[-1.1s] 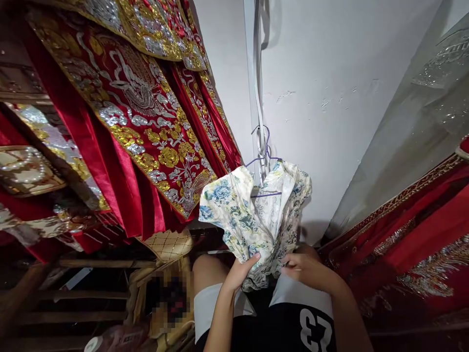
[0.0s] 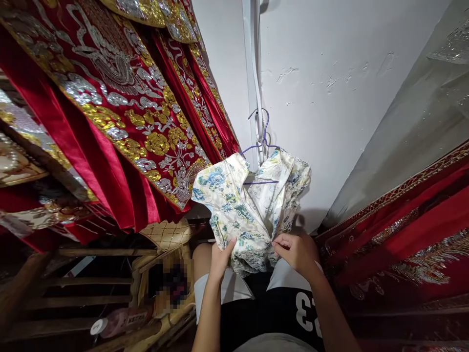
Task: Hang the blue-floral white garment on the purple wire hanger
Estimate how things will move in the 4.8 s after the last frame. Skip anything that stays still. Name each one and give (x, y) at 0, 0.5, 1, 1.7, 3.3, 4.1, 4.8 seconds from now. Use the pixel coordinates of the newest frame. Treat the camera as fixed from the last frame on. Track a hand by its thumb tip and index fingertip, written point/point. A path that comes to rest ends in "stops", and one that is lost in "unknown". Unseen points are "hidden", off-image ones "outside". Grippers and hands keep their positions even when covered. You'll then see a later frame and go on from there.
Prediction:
blue-floral white garment: (253, 213) (268, 204) (264, 201) (267, 199) (269, 204) (263, 244) (262, 218)
left hand: (236, 238)/(233, 233) (271, 251)/(271, 251) (274, 254)/(269, 259) (278, 256)/(275, 261) (214, 198)/(220, 198) (265, 219)/(273, 213) (220, 216)/(221, 217)
right hand: (273, 246)/(275, 251) (270, 249)/(272, 255) (275, 225)/(278, 229) (281, 237)/(282, 244) (282, 218)/(283, 223) (271, 236)/(266, 227) (286, 178)/(286, 186)

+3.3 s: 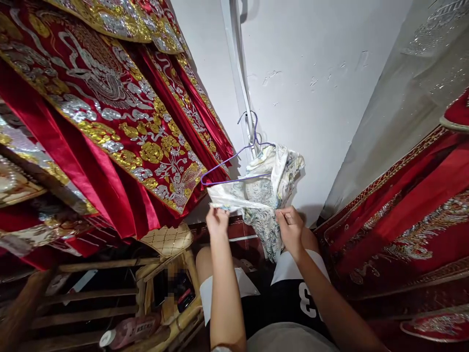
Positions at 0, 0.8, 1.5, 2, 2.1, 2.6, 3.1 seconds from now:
blue-floral white garment: (265, 200) (262, 238) (260, 214) (259, 211) (260, 212) (261, 213) (276, 200)
purple wire hanger: (251, 154) (251, 154) (251, 154) (271, 157) (270, 158) (266, 159) (256, 149)
left hand: (212, 199)/(217, 200) (262, 215)/(269, 209) (219, 216)/(220, 218) (225, 188)/(220, 190) (223, 187)/(218, 188) (228, 165)/(233, 162) (218, 156)/(220, 166)
right hand: (278, 212)/(279, 217) (268, 230)/(263, 222) (279, 174)/(280, 181) (285, 182)/(284, 186) (285, 182)/(284, 187) (287, 199)/(284, 175) (297, 154)/(280, 167)

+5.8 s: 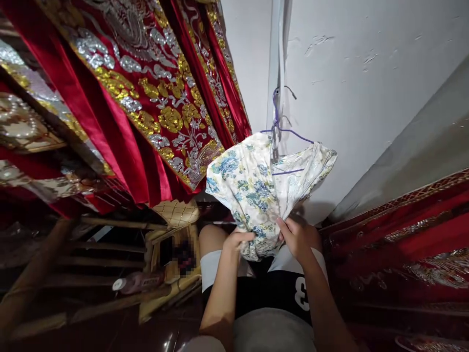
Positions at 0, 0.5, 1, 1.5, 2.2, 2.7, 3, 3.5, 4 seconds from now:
blue-floral white garment: (264, 194) (273, 185) (274, 183) (274, 187) (276, 192) (270, 191) (260, 185) (283, 210) (277, 232)
right hand: (277, 218)/(281, 234) (272, 223)/(273, 234) (272, 220)/(271, 230) (276, 191)/(275, 201) (279, 164)/(278, 176) (277, 175)/(275, 186) (276, 213)/(279, 226) (270, 214)/(266, 223) (294, 189)/(270, 210)

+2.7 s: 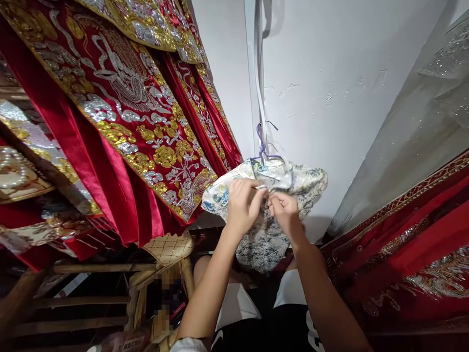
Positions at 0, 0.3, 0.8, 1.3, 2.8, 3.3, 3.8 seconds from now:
blue-floral white garment: (265, 215) (255, 209) (281, 233) (278, 260) (278, 213) (278, 211) (277, 209)
purple wire hanger: (265, 158) (265, 158) (265, 158) (265, 158) (270, 160) (272, 160) (274, 160)
left hand: (264, 189)/(262, 189) (181, 202)/(190, 200) (255, 235)/(258, 242) (266, 226)/(266, 209) (234, 184)/(233, 186) unknown
right hand: (270, 197)/(270, 209) (275, 237)/(279, 251) (269, 238)/(266, 249) (288, 211)/(269, 235) (328, 176)/(329, 151) unknown

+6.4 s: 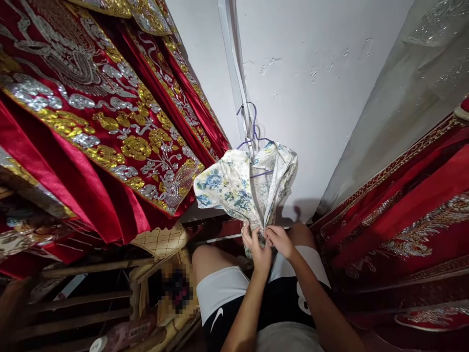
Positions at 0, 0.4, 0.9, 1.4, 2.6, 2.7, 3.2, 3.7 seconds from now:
blue-floral white garment: (253, 191) (259, 194) (263, 200) (254, 198) (270, 233) (269, 238) (260, 217) (261, 206)
left hand: (262, 235)/(258, 228) (267, 234)/(268, 241) (254, 178)/(253, 165) (246, 163)/(247, 164) (277, 229)/(283, 221) (258, 218)/(261, 205) (237, 229)/(225, 240) (223, 197)/(216, 197)
right hand: (261, 228)/(265, 237) (264, 165)/(267, 173) (257, 164)/(262, 176) (256, 175)/(260, 187) (268, 208)/(264, 215) (260, 210)/(264, 217) (268, 171)/(258, 163) (290, 174)/(289, 178)

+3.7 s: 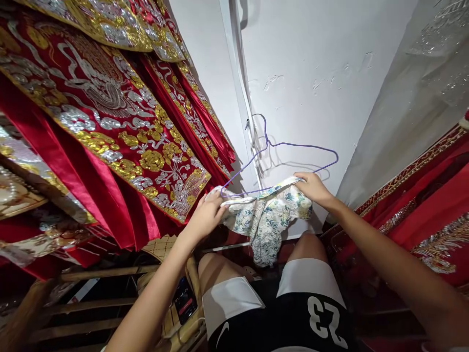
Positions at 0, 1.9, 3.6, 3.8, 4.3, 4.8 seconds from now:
blue-floral white garment: (267, 215) (269, 198) (246, 214) (248, 210) (258, 199) (264, 210)
left hand: (230, 206)/(224, 206) (194, 167)/(199, 158) (228, 249)/(242, 242) (248, 237)/(248, 230) (267, 248)/(265, 238) (277, 243)/(275, 251)
right hand: (296, 183)/(295, 187) (345, 146)/(318, 148) (260, 245)/(268, 257) (261, 240)/(264, 255) (264, 239)/(265, 250) (259, 160)/(256, 172)

